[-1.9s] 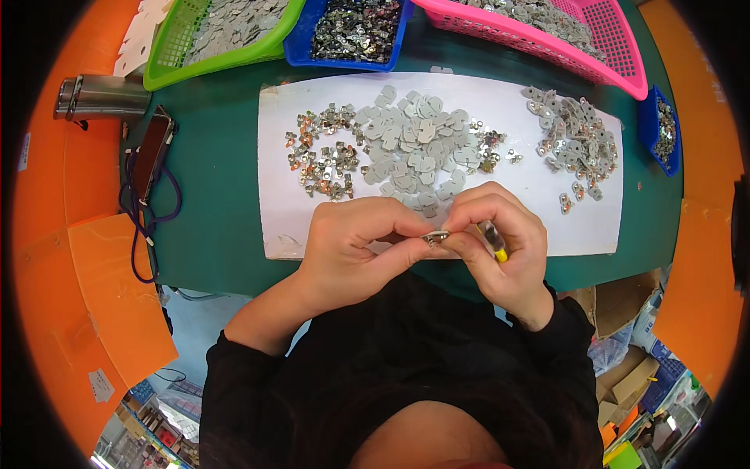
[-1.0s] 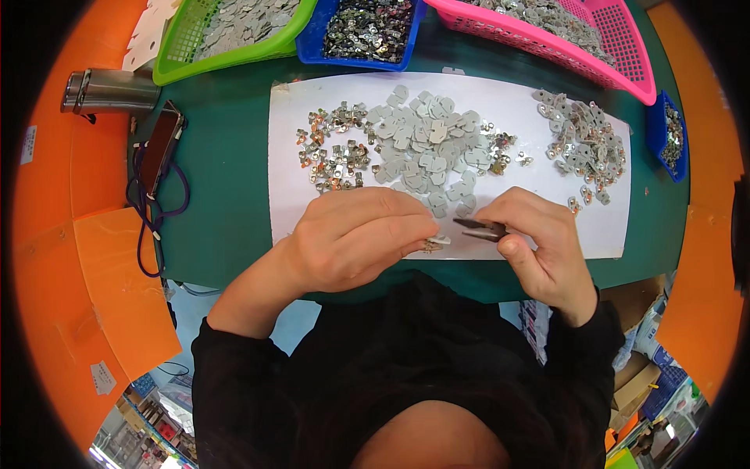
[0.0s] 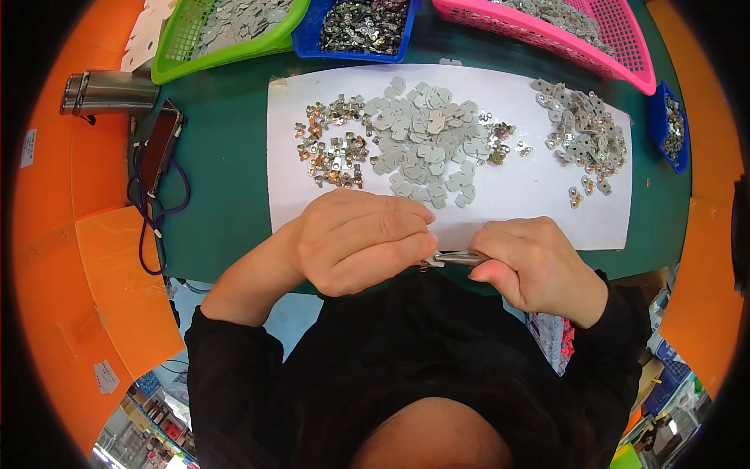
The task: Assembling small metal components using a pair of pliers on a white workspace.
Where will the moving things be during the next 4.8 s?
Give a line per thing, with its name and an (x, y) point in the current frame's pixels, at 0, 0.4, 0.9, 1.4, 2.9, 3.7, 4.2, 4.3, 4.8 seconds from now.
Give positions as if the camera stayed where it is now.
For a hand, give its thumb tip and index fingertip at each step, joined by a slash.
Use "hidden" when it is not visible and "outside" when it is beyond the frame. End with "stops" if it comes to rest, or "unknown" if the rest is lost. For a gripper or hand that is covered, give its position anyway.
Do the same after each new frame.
yellow-handled needle-nose pliers: (476, 258) (477, 244) (498, 233) (492, 236) (494, 227) (508, 227) (478, 237) (488, 220) (491, 219)
small grey plate with metal fitting: (432, 260) (432, 247) (432, 231) (433, 245) (442, 227) (453, 219) (431, 218) (438, 213) (444, 211)
left hand: (417, 248)/(429, 237) (411, 238)/(424, 232) (409, 227)/(424, 218) (418, 236)/(433, 225) (421, 224)/(433, 211) (438, 210)/(441, 226) (420, 208)/(429, 218) (423, 205)/(431, 213) (427, 206)/(435, 213)
right hand: (469, 275)/(485, 261) (482, 251)/(493, 247) (477, 252)/(509, 201) (473, 259)/(508, 212) (499, 241)/(531, 219) (469, 231)/(469, 210) (453, 231)/(453, 208) (445, 230)/(461, 198) (451, 224)/(462, 197)

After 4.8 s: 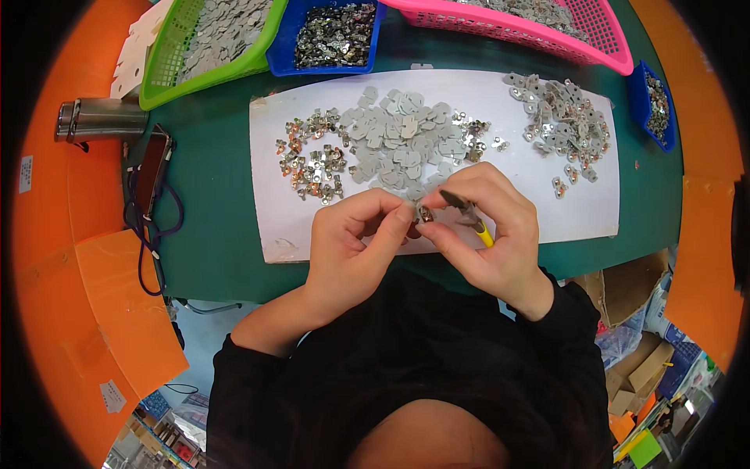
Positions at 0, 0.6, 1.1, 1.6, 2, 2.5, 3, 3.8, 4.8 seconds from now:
yellow-handled needle-nose pliers: (471, 217) (553, 180) (515, 159) (355, 205) (369, 182) (365, 184) (379, 155) (394, 170) (379, 192)
small grey plate with metal fitting: (423, 213) (376, 204) (339, 199) (256, 169) (271, 193) (276, 206) (348, 208) (355, 188) (340, 194)
small shiny metal clip: hidden hidden hidden hidden hidden hidden (343, 182) (354, 183) (368, 175)
left hand: (405, 210)/(415, 216) (359, 186)/(360, 197) (314, 174)/(315, 188) (234, 169)/(247, 151) (266, 201)/(266, 177) (273, 211)/(275, 190) (340, 218)/(346, 190) (349, 206)/(357, 199) (337, 202)/(342, 192)
right hand: (432, 225)/(439, 197) (503, 181)/(509, 167) (498, 164)/(504, 147) (378, 208)/(355, 189) (375, 191)/(357, 170) (367, 187)/(365, 174) (348, 183)/(351, 176) (359, 190)/(358, 179) (349, 188)/(350, 180)

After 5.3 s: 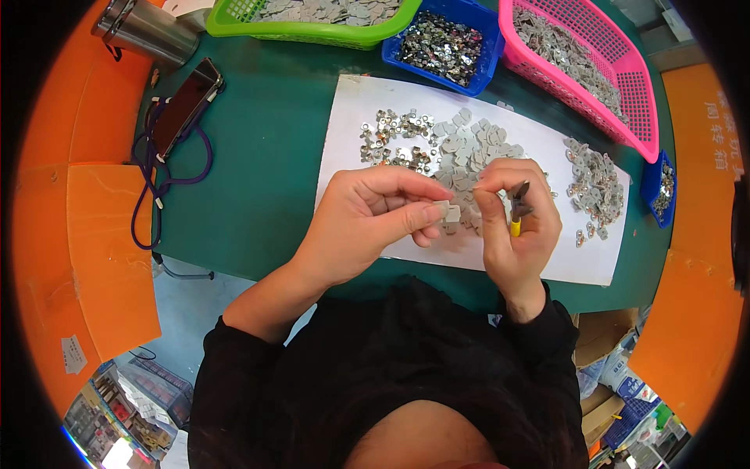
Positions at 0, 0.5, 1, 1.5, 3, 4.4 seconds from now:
yellow-handled needle-nose pliers: (518, 210) (511, 222) (515, 216) (510, 219) (481, 206) (503, 229)
small grey plate with metal fitting: (449, 213) (458, 221) (462, 208) (456, 211) (422, 187) (448, 230)
small shiny metal clip: (475, 189) (461, 209) (460, 202) (454, 203) (430, 185) (452, 228)
left hand: (433, 212)/(443, 197) (444, 220)/(452, 199) (450, 212)/(457, 185) (438, 216)/(456, 190) (419, 187)/(431, 167) (428, 223)/(434, 214)
right hand: (475, 193)/(479, 191) (462, 217)/(468, 210) (461, 217)/(468, 197) (454, 221)/(470, 203) (485, 224)/(491, 172) (507, 248)/(511, 218)

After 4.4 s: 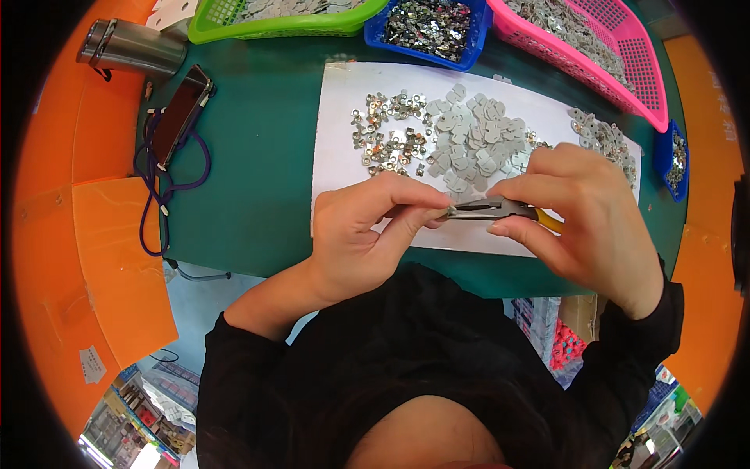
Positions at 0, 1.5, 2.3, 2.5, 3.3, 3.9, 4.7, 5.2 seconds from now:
yellow-handled needle-nose pliers: (506, 209) (479, 195) (474, 199) (474, 199) (468, 192) (464, 188) (632, 203) (584, 212)
small grey plate with metal fitting: (446, 212) (429, 173) (428, 174) (428, 174) (427, 164) (424, 160) hidden hidden
small shiny metal clip: (451, 210) (435, 176) (434, 178) (434, 178) (430, 165) (428, 158) hidden hidden
left hand: (425, 206)/(431, 196) (412, 178)/(408, 158) (414, 177)/(412, 159) (415, 177)/(413, 159) (414, 167)/(412, 151) (412, 163)/(410, 148) (423, 188)/(432, 177) (362, 324)/(387, 317)
right hand: (512, 229)/(514, 195) (477, 209)/(481, 194) (472, 209)/(464, 206) (471, 206)/(463, 206) (462, 203)/(457, 197) (461, 197)/(461, 191) (614, 195)/(611, 195) (568, 214)/(576, 197)

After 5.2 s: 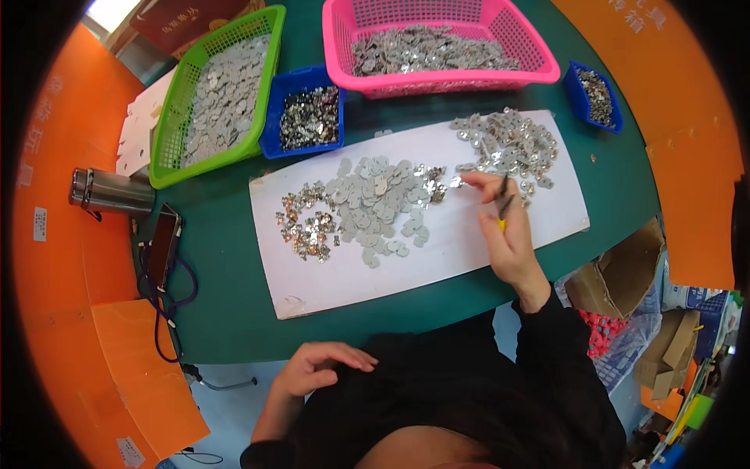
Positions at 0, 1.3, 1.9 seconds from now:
yellow-handled needle-nose pliers: (503, 205) (511, 181) (496, 207)
right hand: (489, 216)/(487, 197) (495, 187)/(488, 177) (474, 200)/(471, 191)

